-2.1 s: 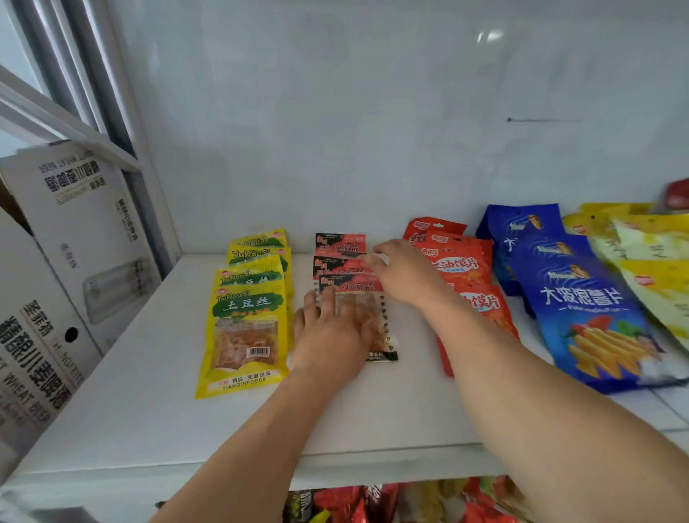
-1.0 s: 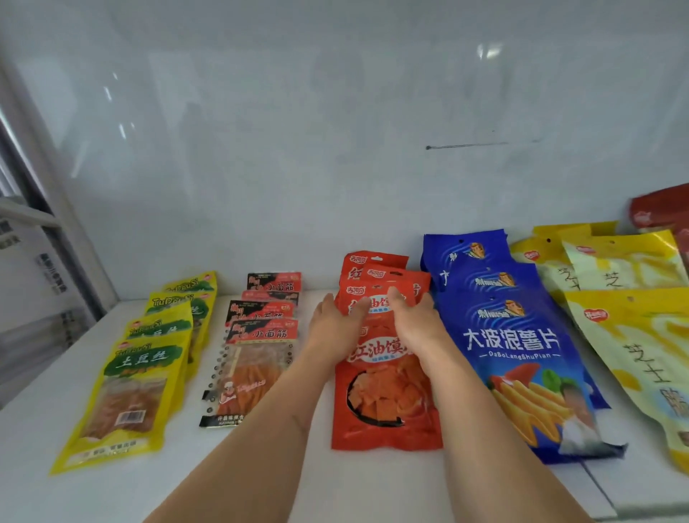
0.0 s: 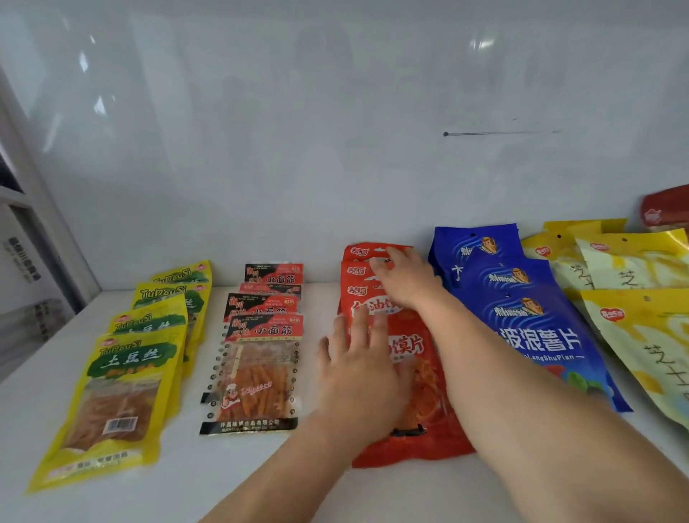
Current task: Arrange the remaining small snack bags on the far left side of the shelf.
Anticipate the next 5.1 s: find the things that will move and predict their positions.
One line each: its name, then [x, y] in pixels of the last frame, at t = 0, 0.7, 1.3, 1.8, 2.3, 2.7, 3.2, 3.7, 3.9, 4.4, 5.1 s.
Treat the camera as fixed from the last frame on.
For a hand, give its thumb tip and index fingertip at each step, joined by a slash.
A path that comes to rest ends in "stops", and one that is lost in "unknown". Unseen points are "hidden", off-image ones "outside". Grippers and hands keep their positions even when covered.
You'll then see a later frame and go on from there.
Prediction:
stack of red snack bags: [396, 356] [382, 353] [384, 356] [388, 359] [386, 361] [380, 357] [369, 356] stops
stack of blue chip bags: [527, 329] [527, 329] [527, 329] [527, 329] [527, 329] [527, 329] [522, 349] [520, 346] [519, 351] [513, 356] [523, 342]
left hand: [413, 347]/[380, 302] [427, 400]/[405, 348] [368, 304]/[337, 295] [409, 351]/[377, 311] [397, 362]/[374, 330] [400, 359]/[373, 328] [505, 322]/[450, 307] [527, 325]/[472, 314] [522, 305]/[459, 300] [483, 267]/[473, 285] [604, 365]/[532, 317]
right hand: [372, 253]/[390, 245] [357, 257]/[370, 262] [392, 243]/[379, 278] [361, 255]/[369, 269] [354, 297]/[370, 282] [381, 287]/[387, 277] [541, 298]/[557, 286] [532, 300]/[544, 304] [530, 279]/[546, 280] [514, 272]/[526, 265] [471, 244]/[467, 244]

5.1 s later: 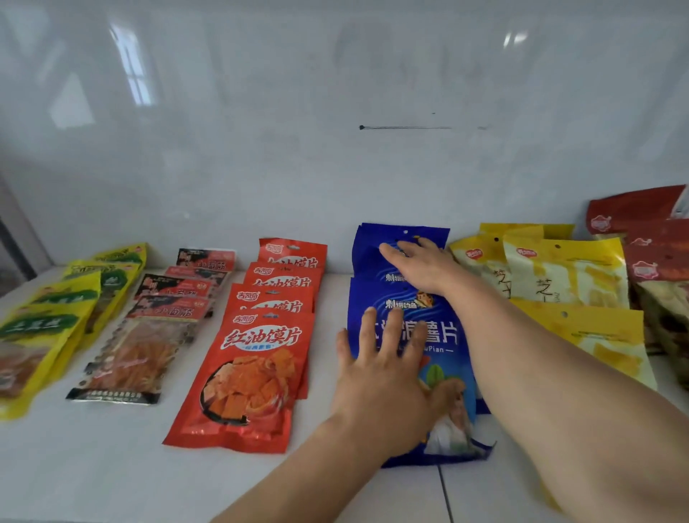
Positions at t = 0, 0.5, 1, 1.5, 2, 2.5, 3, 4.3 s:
stack of blue chip bags: [409, 343] [406, 338] [403, 337] [389, 343] stops
stack of yellow cheese crisp bags: [565, 313] [565, 313] [565, 313] [600, 375] [629, 362] [596, 345] [575, 345] [563, 351]
left hand: [459, 371]/[420, 319] [448, 364]/[421, 317] [445, 360]/[420, 319] [569, 369]/[504, 300] [643, 395]/[563, 321] [583, 307]/[527, 300] [535, 287]/[519, 287] [526, 275]/[510, 285]
right hand: [376, 240]/[398, 242] [377, 264]/[393, 258] [395, 253]/[409, 240] [577, 301]/[594, 274] [621, 315]/[633, 307] [594, 301]/[598, 292] [586, 286]/[579, 292] [583, 292]/[579, 299]

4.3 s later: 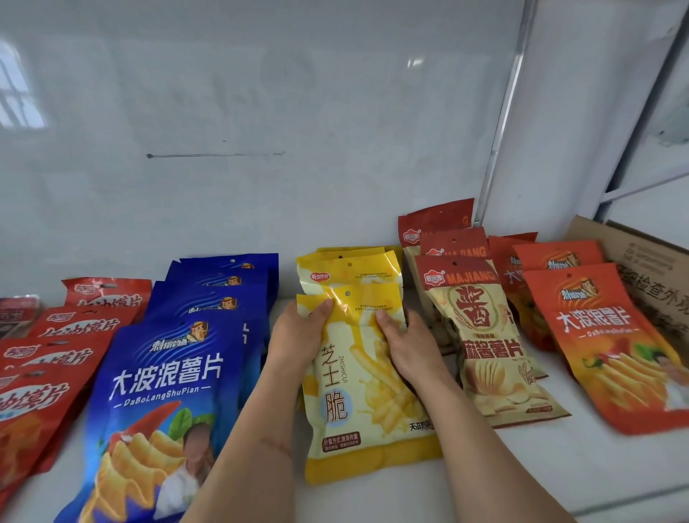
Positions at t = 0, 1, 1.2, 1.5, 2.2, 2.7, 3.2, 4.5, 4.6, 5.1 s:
stack of yellow cheese crisp bags: [361, 364] [356, 360] [354, 359] [346, 359] [339, 366] [332, 366] stops
stack of maroon and beige Majiang chip bags: [476, 318] [476, 318] [476, 318] [476, 318] [476, 318] [476, 318] [474, 322] [472, 328] [472, 327] [475, 338]
left hand: [328, 294]/[322, 304] [375, 371]/[354, 324] [375, 373]/[355, 326] [370, 376]/[351, 328] [364, 368]/[338, 320] [462, 319]/[419, 286] [480, 301]/[451, 305] [452, 291]/[446, 287] [455, 289]/[446, 286] [472, 284]/[429, 285]
right hand: [378, 305]/[393, 309] [350, 274]/[372, 268] [351, 274]/[370, 272] [347, 280]/[366, 277] [349, 272]/[368, 270] [478, 248]/[473, 244] [483, 287]/[485, 299] [488, 261]/[461, 287] [487, 261]/[464, 279] [483, 264]/[466, 285]

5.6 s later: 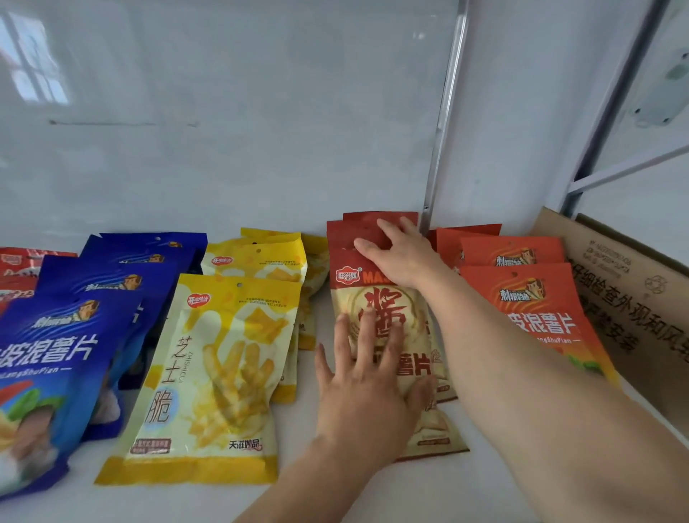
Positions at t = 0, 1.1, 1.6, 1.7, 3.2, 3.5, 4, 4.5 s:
stack of orange chip bags: [527, 307] [527, 307] [527, 307] [527, 307] [526, 340] [513, 337] [510, 331] [510, 332]
left hand: [427, 376]/[395, 344] [420, 351]/[367, 292] [398, 347]/[346, 306] [407, 335]/[352, 292] [537, 308]/[478, 270] [581, 364]/[530, 320] [563, 360]/[519, 318] [563, 358]/[520, 317]
right hand: [356, 237]/[380, 219] [429, 274]/[419, 284] [428, 298]/[418, 305] [434, 295]/[439, 296] [510, 245]/[533, 230] [479, 250]/[485, 238] [470, 256]/[465, 264] [474, 253]/[475, 256]

